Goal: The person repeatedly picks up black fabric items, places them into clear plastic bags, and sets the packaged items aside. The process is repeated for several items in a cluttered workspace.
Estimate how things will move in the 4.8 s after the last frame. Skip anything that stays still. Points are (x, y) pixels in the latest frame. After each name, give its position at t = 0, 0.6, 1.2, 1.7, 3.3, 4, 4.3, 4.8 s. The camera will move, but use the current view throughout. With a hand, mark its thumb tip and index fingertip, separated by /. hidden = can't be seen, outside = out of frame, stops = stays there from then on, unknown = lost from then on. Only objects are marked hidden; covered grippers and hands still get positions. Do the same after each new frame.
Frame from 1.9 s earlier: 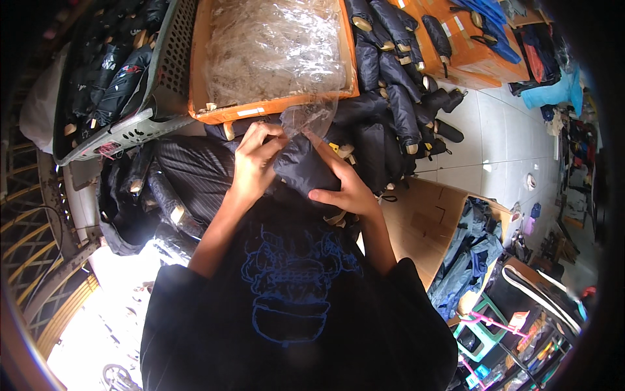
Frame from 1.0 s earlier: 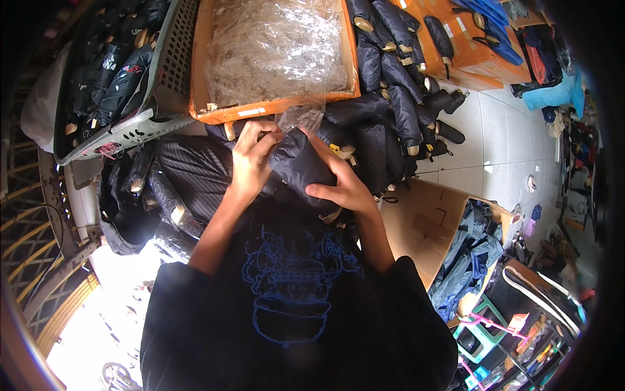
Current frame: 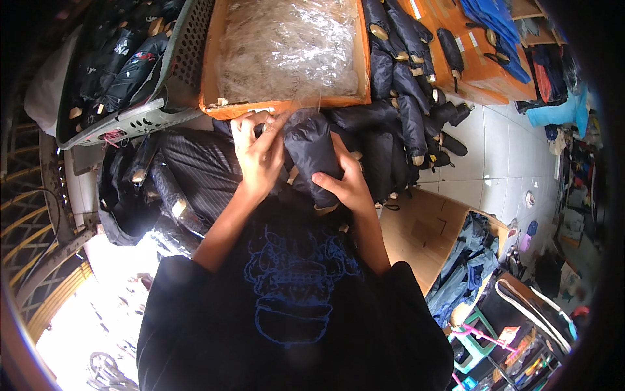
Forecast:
folded umbrella in black sleeve: (314, 159) (327, 177) (337, 182) (312, 166) (247, 145) (165, 157) stops
clear plastic bag: (301, 108) (315, 116) (320, 130) (278, 87) (243, 141) (165, 155) stops
left hand: (270, 138)/(288, 111) (290, 154)/(309, 122) (308, 172)/(316, 163) (300, 120)/(298, 101) (268, 156)/(273, 160) (181, 161)/(154, 156) (175, 168)/(164, 159) (189, 150)/(188, 151)
right hand: (311, 180)/(312, 135) (330, 178)/(318, 160) (323, 181)/(339, 143) (309, 190)/(312, 167) (280, 188)/(279, 184) (270, 167)/(277, 147) (265, 170)/(271, 143) (272, 173)/(262, 139)

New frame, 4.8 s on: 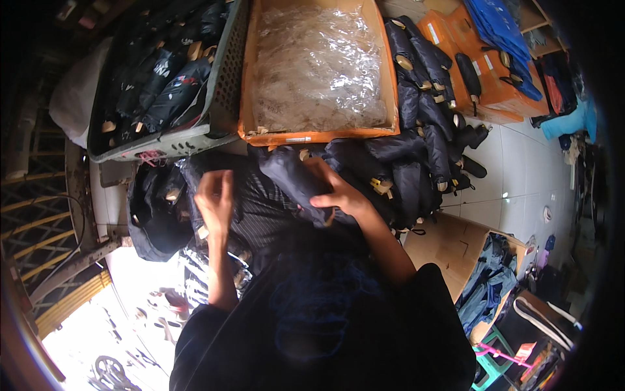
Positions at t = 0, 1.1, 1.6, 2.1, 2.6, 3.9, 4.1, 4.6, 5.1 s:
folded umbrella in black sleeve: (297, 183) (339, 182) (299, 203) stops
clear plastic bag: hidden hidden (331, 152) (319, 148) (324, 143) (338, 200) (341, 208) (335, 197) (338, 192)
left hand: (228, 174)/(227, 175) (290, 86)/(299, 81) (287, 125)/(299, 117) (278, 140)/(283, 143) (301, 147)/(307, 142) (320, 174)/(319, 166) (323, 178)/(324, 176) (311, 171)/(310, 166) (307, 155)/(306, 150)
right hand: (312, 201)/(301, 168) (335, 187)/(342, 162) (376, 136)/(366, 128) (372, 149)/(365, 154) (356, 156)/(353, 158) (339, 176)/(346, 178) (335, 178)/(341, 177) (340, 166)/(343, 171) (344, 152)/(344, 160)

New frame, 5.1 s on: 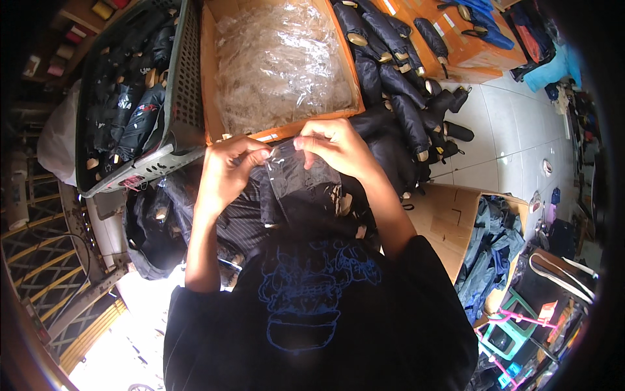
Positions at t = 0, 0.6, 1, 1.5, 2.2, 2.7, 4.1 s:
folded umbrella in black sleeve: (270, 203) (270, 203) (270, 203) (270, 203) (270, 203) (260, 202) (303, 195)
clear plastic bag: (303, 181) (289, 195) (289, 168) (288, 173) (218, 133) (225, 146) (258, 149)
left hand: (264, 152)/(263, 148) (292, 164)/(294, 166) (271, 171)/(271, 172) (266, 182)/(268, 181) (215, 163)/(220, 163) (219, 169)/(223, 169) (272, 180)/(270, 177)
right hand: (300, 141)/(303, 149) (288, 148)/(292, 149) (308, 134)/(312, 141) (310, 134)/(310, 135) (259, 185)/(277, 158) (255, 199)/(269, 181) (319, 195)/(299, 176)

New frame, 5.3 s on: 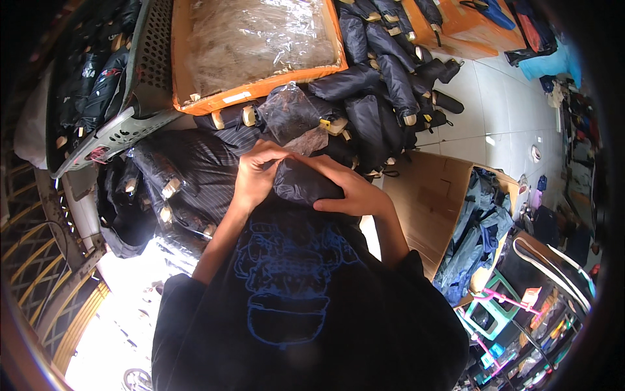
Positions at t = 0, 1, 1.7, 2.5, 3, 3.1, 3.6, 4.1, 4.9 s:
folded umbrella in black sleeve: (307, 184) (328, 175) (307, 146) (293, 88) (263, 74) (254, 75) (215, 128) (177, 150) (147, 242)
clear plastic bag: (293, 119) (294, 121) (269, 70) (282, 47) (258, 69) (253, 74) (212, 129) (176, 151) (146, 243)
left hand: (287, 160)/(292, 155) (298, 165)/(305, 154) (277, 147)/(249, 119) (295, 134)/(291, 106) (288, 92)/(278, 77) (289, 103)/(290, 91) (247, 152)/(243, 136) (196, 152)/(207, 149) (156, 238)/(145, 233)
right hand: (316, 208)/(300, 156) (330, 193)/(335, 148) (301, 179)/(328, 134) (289, 149)/(295, 124) (293, 133)/(287, 126) (292, 131)/(288, 124) (254, 156)/(247, 139) (204, 145)/(211, 152) (195, 255)/(190, 246)

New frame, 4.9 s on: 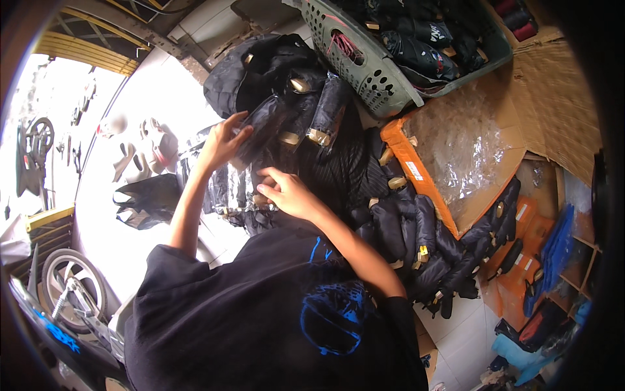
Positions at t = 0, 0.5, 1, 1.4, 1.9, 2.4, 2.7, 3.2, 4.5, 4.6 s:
folded umbrella in black sleeve: (257, 129) (273, 123) (316, 130) stops
clear plastic bag: (257, 129) (273, 123) (316, 130) stops
folded umbrella in black sleeve: hidden hidden (385, 240) (388, 239) (413, 226) (440, 213) (434, 223) (429, 220) (435, 219) (435, 219)
left hand: (251, 131)/(246, 113) (274, 117)/(274, 107) (366, 231)/(396, 221) (367, 228)/(397, 226) (381, 243)/(415, 207) (407, 241)/(427, 214) (405, 238)/(422, 228) (409, 227)/(424, 226) (407, 222)/(416, 222) (405, 222)/(417, 223)
right hand: (260, 188)/(261, 174) (381, 203)/(382, 189) (385, 246)/(402, 238) (400, 243)/(399, 234) (421, 229)/(422, 218) (444, 232)/(448, 215) (436, 234)/(442, 217) (428, 223)/(428, 217) (431, 224)/(432, 213) (430, 222)/(433, 214)

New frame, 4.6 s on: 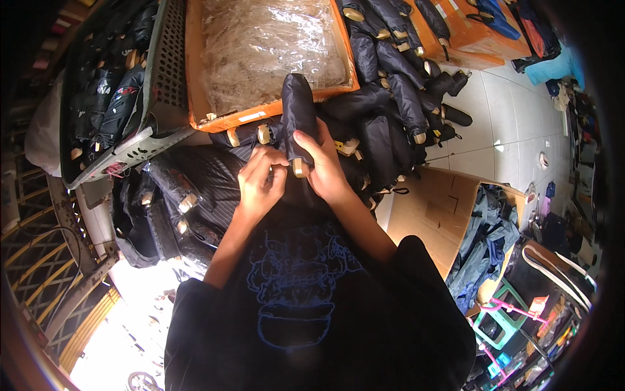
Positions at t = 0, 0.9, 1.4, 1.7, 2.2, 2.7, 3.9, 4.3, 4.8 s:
folded umbrella in black sleeve: (299, 122) (304, 125) (308, 125) (308, 128) (302, 133) (294, 132) (286, 129) (287, 130) (295, 129)
left hand: (282, 164)/(283, 156) (291, 176)/(291, 155) (276, 162)/(279, 153) (275, 157)/(277, 148) (281, 178)/(279, 166) (284, 167)/(286, 157) (273, 158)/(273, 148) (277, 162)/(275, 158) (279, 167)/(280, 162)
right hand: (296, 134)/(303, 115) (295, 132)/(311, 114) (289, 125)/(316, 113) (294, 124)/(320, 114) (293, 128)/(311, 118) (287, 129)/(301, 116) (276, 124)/(280, 124) (275, 123)/(288, 121) (284, 121)/(291, 119)

